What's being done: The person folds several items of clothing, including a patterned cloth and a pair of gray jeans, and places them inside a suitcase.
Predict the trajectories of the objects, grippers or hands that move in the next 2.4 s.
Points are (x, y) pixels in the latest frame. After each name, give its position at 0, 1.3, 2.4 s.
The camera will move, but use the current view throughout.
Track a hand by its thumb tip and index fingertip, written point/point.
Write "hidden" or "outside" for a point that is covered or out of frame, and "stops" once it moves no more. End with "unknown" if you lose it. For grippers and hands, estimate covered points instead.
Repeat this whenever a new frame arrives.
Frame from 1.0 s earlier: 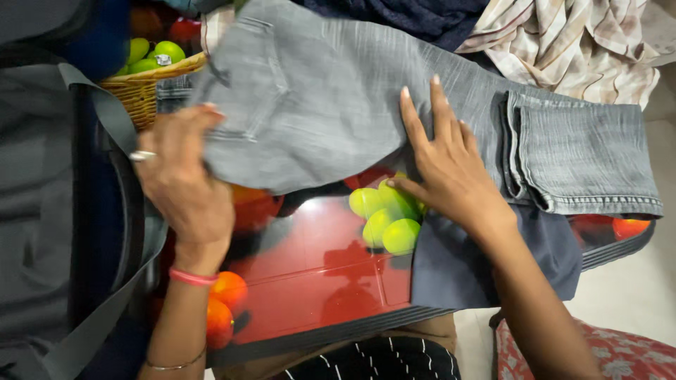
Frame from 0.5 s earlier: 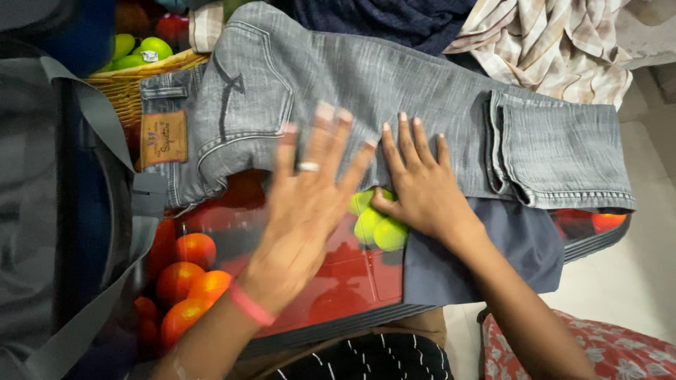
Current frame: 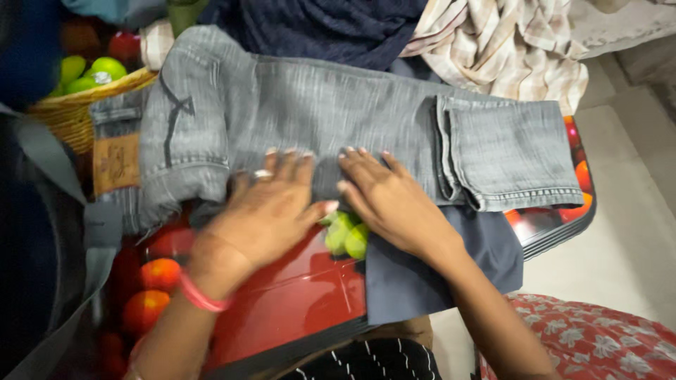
gray jeans: (327, 127) (327, 135) (298, 140)
left hand: (324, 210)/(299, 158) (438, 102)/(427, 100) (195, 53)/(204, 57)
right hand: (346, 189)/(346, 157) (480, 158)/(479, 143) (336, 246)/(326, 218)

